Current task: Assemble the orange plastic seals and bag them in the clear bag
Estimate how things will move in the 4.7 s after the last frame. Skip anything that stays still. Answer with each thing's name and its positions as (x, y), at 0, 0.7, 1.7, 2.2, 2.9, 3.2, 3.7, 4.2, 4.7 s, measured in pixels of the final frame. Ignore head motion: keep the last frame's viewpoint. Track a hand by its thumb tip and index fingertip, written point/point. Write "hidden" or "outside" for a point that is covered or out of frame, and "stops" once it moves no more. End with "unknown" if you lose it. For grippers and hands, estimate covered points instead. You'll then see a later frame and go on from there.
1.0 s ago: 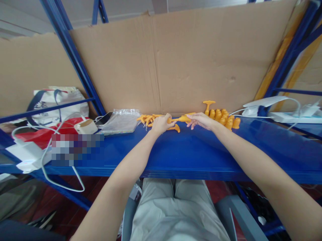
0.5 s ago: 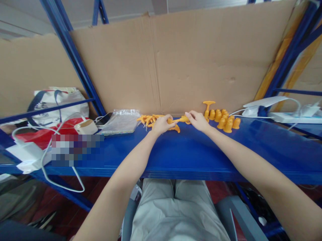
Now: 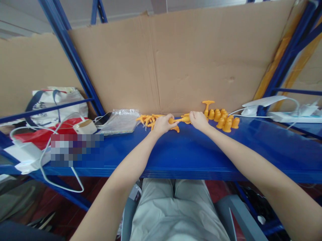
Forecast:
orange T-handle seal with sleeve: (180, 120) (180, 120) (188, 114) (183, 117) stops
orange T-handle with metal spiral: (175, 129) (175, 129) (175, 128) (176, 128) (176, 128) (176, 128) (173, 117) (170, 113) (167, 115)
orange bell-shaped sleeve: (221, 123) (221, 123) (221, 123) (221, 123) (221, 123) (221, 123) (220, 124) (213, 125) (192, 126)
left hand: (177, 122)/(173, 119) (177, 122)/(173, 118) (172, 129)/(174, 130) (173, 129)/(174, 131) (173, 129)/(175, 130) (173, 128)/(176, 126) (171, 120)/(173, 112) (169, 118)/(166, 106) (170, 119)/(166, 110)
right hand: (190, 112)/(188, 118) (188, 113)/(187, 121) (187, 116)/(189, 112) (181, 120)/(183, 116) (182, 121)/(184, 119) (196, 113)/(196, 112) (218, 117)/(218, 116) (210, 122)/(209, 122) (188, 129)/(191, 128)

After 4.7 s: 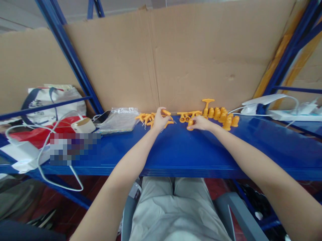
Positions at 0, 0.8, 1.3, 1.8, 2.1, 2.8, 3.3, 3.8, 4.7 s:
orange T-handle with metal spiral: (166, 114) (172, 116) (176, 121) (176, 122) (175, 121) stops
orange bell-shaped sleeve: (191, 125) (188, 122) (189, 121) (188, 121) (187, 121) (185, 119) stops
left hand: (169, 117)/(165, 108) (176, 117)/(170, 111) (179, 125)/(177, 120) (174, 124)/(173, 122) (174, 123)/(173, 122) (172, 122)/(170, 121) (174, 122)/(171, 121) stops
right hand: (188, 127)/(191, 127) (186, 125)/(186, 122) (187, 124)/(186, 122) (186, 123)/(183, 119) (185, 123)/(180, 118) (185, 114)/(185, 117) (185, 117)/(185, 121) stops

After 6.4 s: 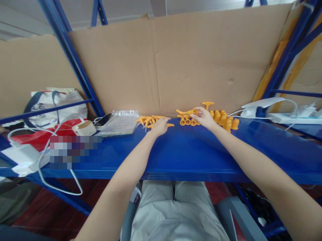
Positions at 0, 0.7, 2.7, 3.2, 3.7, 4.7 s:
orange bell-shaped sleeve: (194, 112) (177, 121) stops
orange T-handle with metal spiral: (169, 125) (168, 127) (166, 117) (169, 120) (171, 122) (176, 125)
orange bell-shaped sleeve: (228, 125) (228, 125) hidden (210, 124) (208, 125) (189, 125)
left hand: (168, 123)/(171, 119) (165, 130)/(170, 129) (166, 117)/(165, 117) (170, 122)/(171, 121) (171, 124)/(172, 124) (175, 126)/(175, 126)
right hand: (189, 114)/(191, 111) (177, 122)/(176, 117) unknown

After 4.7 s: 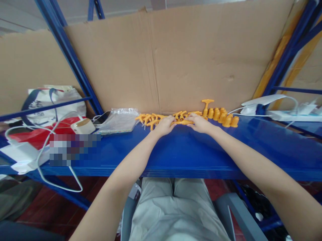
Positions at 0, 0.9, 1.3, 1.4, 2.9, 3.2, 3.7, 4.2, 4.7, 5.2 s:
orange T-handle with metal spiral: (175, 123) (174, 122) (174, 121) (174, 121) (174, 121) (180, 112) (193, 109) (200, 108) (199, 112) (201, 113)
orange bell-shaped sleeve: (188, 123) (185, 121) (186, 120) (185, 120) (185, 120) (193, 112) (203, 114) (207, 114) (201, 118) (201, 119)
orange T-handle with metal spiral: hidden hidden hidden hidden hidden hidden (155, 120) (156, 121) (160, 126) (162, 129)
left hand: (174, 124)/(174, 124) (174, 123)/(174, 123) (175, 123)/(174, 123) (175, 123)/(174, 122) (175, 122)/(174, 122) (171, 119)/(172, 113) (159, 126)/(162, 121) (156, 125)/(158, 121) (157, 121)/(160, 119) (161, 122)/(162, 120)
right hand: (187, 124)/(182, 121) (187, 120)/(187, 122) (187, 122)/(186, 118) (186, 120)/(187, 120) (186, 119)/(187, 120) (191, 113)/(194, 110) (197, 115)/(196, 111) (204, 113)/(203, 110) (200, 117)/(199, 111) (204, 118)/(201, 111)

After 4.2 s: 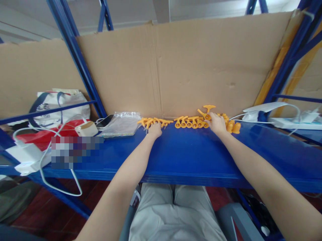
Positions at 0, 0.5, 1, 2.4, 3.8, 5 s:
orange bell-shaped sleeve: (209, 119) (203, 124) (202, 124) (202, 124) hidden hidden
orange T-handle with metal spiral: (158, 125) (162, 131) (163, 134) (170, 132) (172, 128) (175, 127)
orange bell-shaped sleeve: (230, 127) (230, 127) (230, 127) (221, 130) (192, 127) (190, 127)
left hand: (158, 129)/(160, 125) (159, 125)/(162, 124) (163, 127)/(164, 125) (165, 132)/(167, 133) (170, 129)/(171, 129) (172, 129)/(174, 127)
right hand: (206, 119)/(205, 115) (202, 123)/(201, 116) (205, 123)/(202, 116) (209, 127)/(214, 125) (191, 129)/(188, 126) (187, 129)/(182, 124)

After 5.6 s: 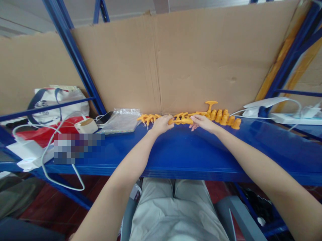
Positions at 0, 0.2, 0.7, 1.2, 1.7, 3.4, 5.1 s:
orange T-handle with metal spiral: (174, 122) (174, 123) (174, 122) (175, 123) (175, 122) (201, 114) (205, 114)
orange bell-shaped sleeve: (188, 121) (187, 122) (187, 122) (188, 121) (188, 121) (203, 120) (206, 119)
orange T-handle with metal spiral: hidden hidden hidden hidden hidden (158, 121) (167, 124)
orange bell-shaped sleeve: hidden hidden hidden hidden hidden (224, 120) (212, 125)
right hand: (188, 117)/(188, 121) (187, 119)/(188, 121) (187, 118)/(189, 125) (188, 117)/(190, 126) (188, 117)/(191, 126) (199, 119)/(193, 114) (205, 128)/(210, 125)

